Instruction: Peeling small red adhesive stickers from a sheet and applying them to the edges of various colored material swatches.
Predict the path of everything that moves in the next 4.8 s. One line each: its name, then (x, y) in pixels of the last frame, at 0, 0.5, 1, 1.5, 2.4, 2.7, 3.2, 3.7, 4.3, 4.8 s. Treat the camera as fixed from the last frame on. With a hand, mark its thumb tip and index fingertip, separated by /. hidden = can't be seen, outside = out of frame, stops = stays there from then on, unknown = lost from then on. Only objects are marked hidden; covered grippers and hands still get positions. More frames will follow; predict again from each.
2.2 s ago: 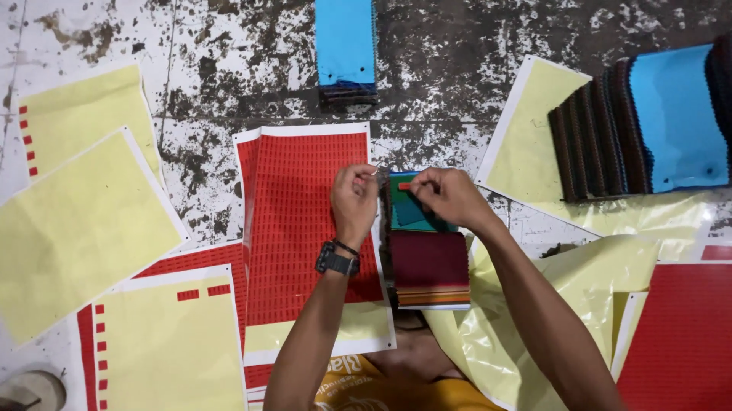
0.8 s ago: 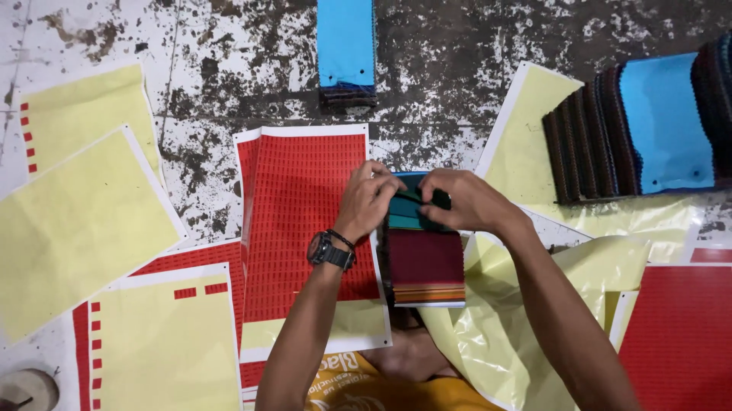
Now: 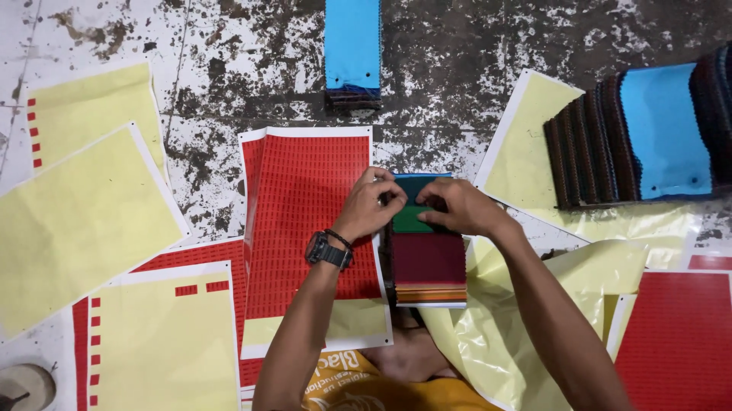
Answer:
red sticker sheet: (315, 237) (315, 237) (315, 237) (315, 237) (315, 237) (315, 237) (315, 237) (312, 235) (311, 252) (314, 261)
left hand: (401, 202)/(401, 199) (403, 209)/(402, 189) (415, 201)/(401, 189) (417, 205)/(415, 180) (412, 201)/(416, 178) (411, 196)/(413, 169) (395, 187)/(390, 169) (334, 309)/(347, 294) (316, 346)/(338, 329) (343, 366)/(348, 344)
right hand: (420, 218)/(421, 204) (419, 222)/(423, 214) (419, 218)/(423, 209) (421, 220)/(424, 214) (422, 219)/(418, 212) (421, 217)/(421, 210) (424, 217)/(419, 203) (355, 368)/(342, 350) (352, 390)/(331, 366) (373, 381)/(373, 349)

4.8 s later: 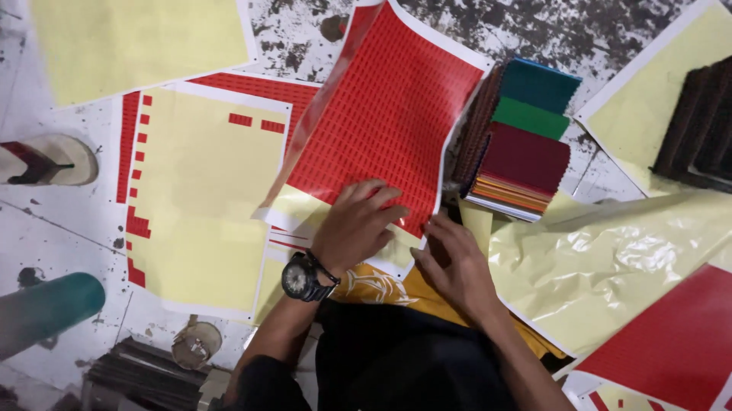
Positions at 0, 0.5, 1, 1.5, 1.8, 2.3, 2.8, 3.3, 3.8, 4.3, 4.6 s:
left hand: (390, 233)/(403, 213) (398, 226)/(412, 219) (418, 242)/(436, 232) (409, 244)/(410, 234) (427, 250)/(423, 231) (415, 245)/(413, 216) (413, 246)/(402, 208) (414, 245)/(396, 204) (402, 243)/(376, 201) (368, 219)/(374, 191) (371, 219)/(374, 184)
right hand: (415, 254)/(425, 226) (413, 245)/(425, 220) (423, 239)/(426, 231) (421, 237)/(425, 237) (432, 253)/(434, 241) (416, 237)/(420, 231) (416, 230)/(415, 223) (420, 251)/(423, 221) (403, 253)/(405, 252) (389, 252)/(381, 216) (389, 256)/(381, 220)

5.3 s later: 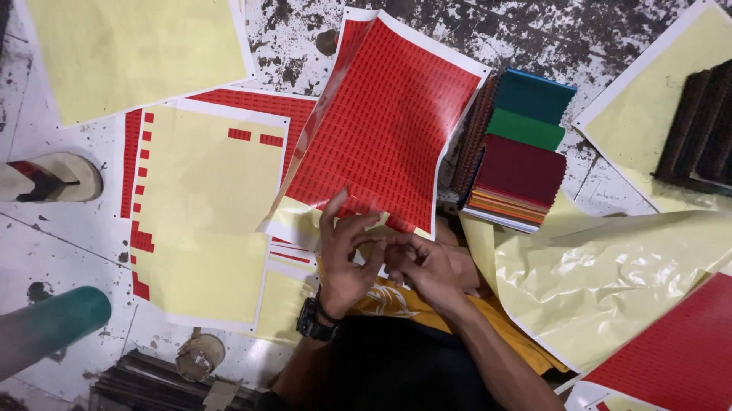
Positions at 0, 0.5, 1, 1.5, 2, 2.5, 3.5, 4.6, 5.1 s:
left hand: (380, 238)/(376, 217) (370, 245)/(376, 220) (367, 253)/(378, 224) (357, 245)/(376, 222) (359, 240)/(373, 222) (382, 248)/(376, 206) (388, 237)/(362, 207) (331, 235)/(337, 205) (375, 209)/(399, 193)
right hand: (389, 259)/(382, 239) (396, 244)/(388, 239) (393, 242)/(391, 239) (387, 251)/(391, 241) (382, 228)/(384, 224) (405, 231)/(410, 220) (395, 230)/(403, 221) (394, 229)/(401, 226) (425, 260)/(436, 234)

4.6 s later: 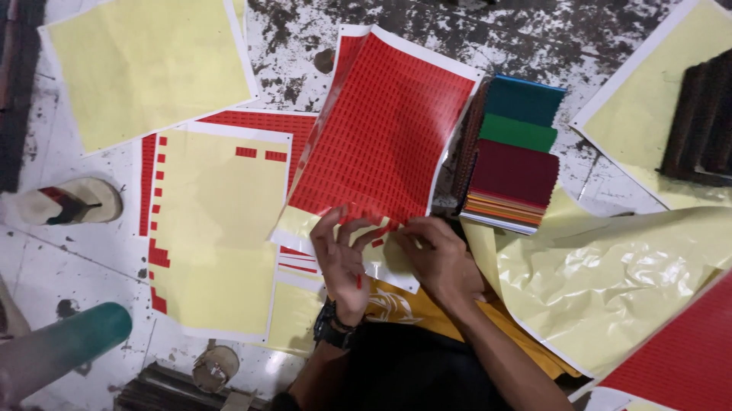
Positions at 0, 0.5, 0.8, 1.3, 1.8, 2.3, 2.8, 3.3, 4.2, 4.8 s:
small red sticker: hidden hidden hidden (548, 147) (495, 96) (496, 96) (496, 96) hidden hidden hidden
left hand: (330, 244)/(336, 215) (370, 217)/(394, 200) (464, 217)/(484, 227) (494, 177)/(501, 148) (469, 103)/(480, 97) (479, 102)/(496, 94) (468, 97)/(491, 65) (483, 107)/(515, 80) (480, 96)/(496, 94) (458, 95)/(476, 64)
right hand: (395, 235)/(401, 233) (425, 264)/(434, 239) (506, 237)/(498, 232) (557, 152)/(555, 155) (508, 97)/(502, 95) (504, 103)/(502, 102) (516, 100)/(514, 95) (512, 107)/(510, 99) (510, 110)/(516, 92) (516, 118)/(521, 118)

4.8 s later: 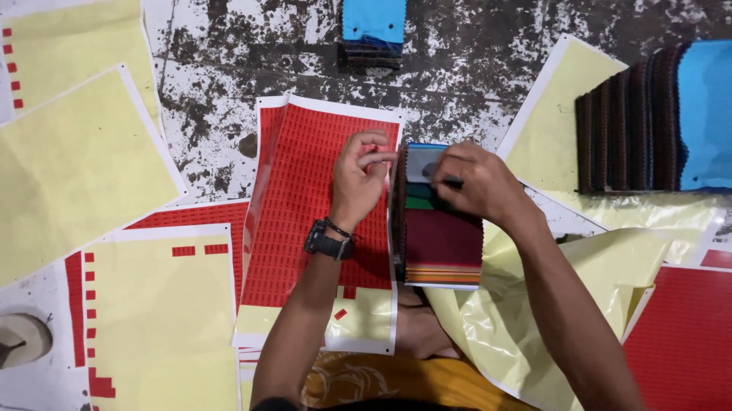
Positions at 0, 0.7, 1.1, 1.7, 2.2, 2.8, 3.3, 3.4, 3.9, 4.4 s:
small red sticker: hidden hidden hidden hidden (416, 172) (413, 172) (415, 159) (414, 158) (417, 157) hidden
left hand: (376, 170)/(385, 142) (391, 169)/(408, 146) (391, 174)/(408, 163) (383, 165)/(400, 147) (397, 165)/(407, 146) (398, 165)/(409, 148) (387, 174)/(400, 166) (390, 172)/(403, 165) (394, 174)/(412, 165) (397, 149)/(408, 140)
right hand: (435, 181)/(439, 182) (429, 166)/(425, 165) (425, 162)/(422, 162) (431, 160)/(434, 161) (430, 177)/(425, 174) (424, 177)/(421, 174) (423, 164)/(421, 165) (423, 164)/(425, 163) (432, 163)/(433, 149) (425, 195)/(421, 184)

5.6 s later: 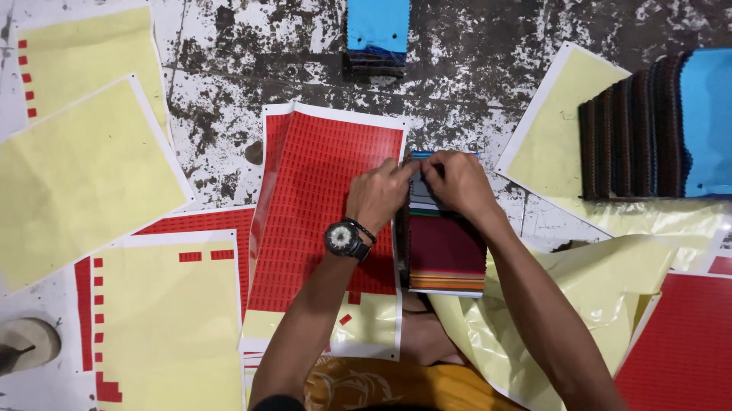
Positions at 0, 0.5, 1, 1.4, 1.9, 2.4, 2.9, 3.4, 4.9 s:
multicolored fabric swatch book: (445, 221) (445, 222) (449, 225) (449, 225) (449, 225) (446, 223) (447, 225) (451, 227) (430, 242)
small red sticker: hidden hidden hidden (420, 193) (423, 167) (421, 166) (420, 165) hidden hidden
left hand: (402, 177)/(415, 169) (395, 178)/(404, 168) (400, 149)/(417, 142) (418, 141)/(438, 142) (386, 157)/(386, 148) (416, 168)/(404, 148) (413, 170)/(396, 147) (426, 189)/(431, 181) (327, 286)/(329, 273)
right hand: (426, 176)/(424, 175) (439, 163)/(445, 168) (433, 201)/(428, 193) (426, 196)/(420, 195) (431, 172)/(427, 170) (423, 177)/(424, 174) (444, 165)/(446, 165) (448, 207)/(453, 201) (347, 317)/(352, 295)

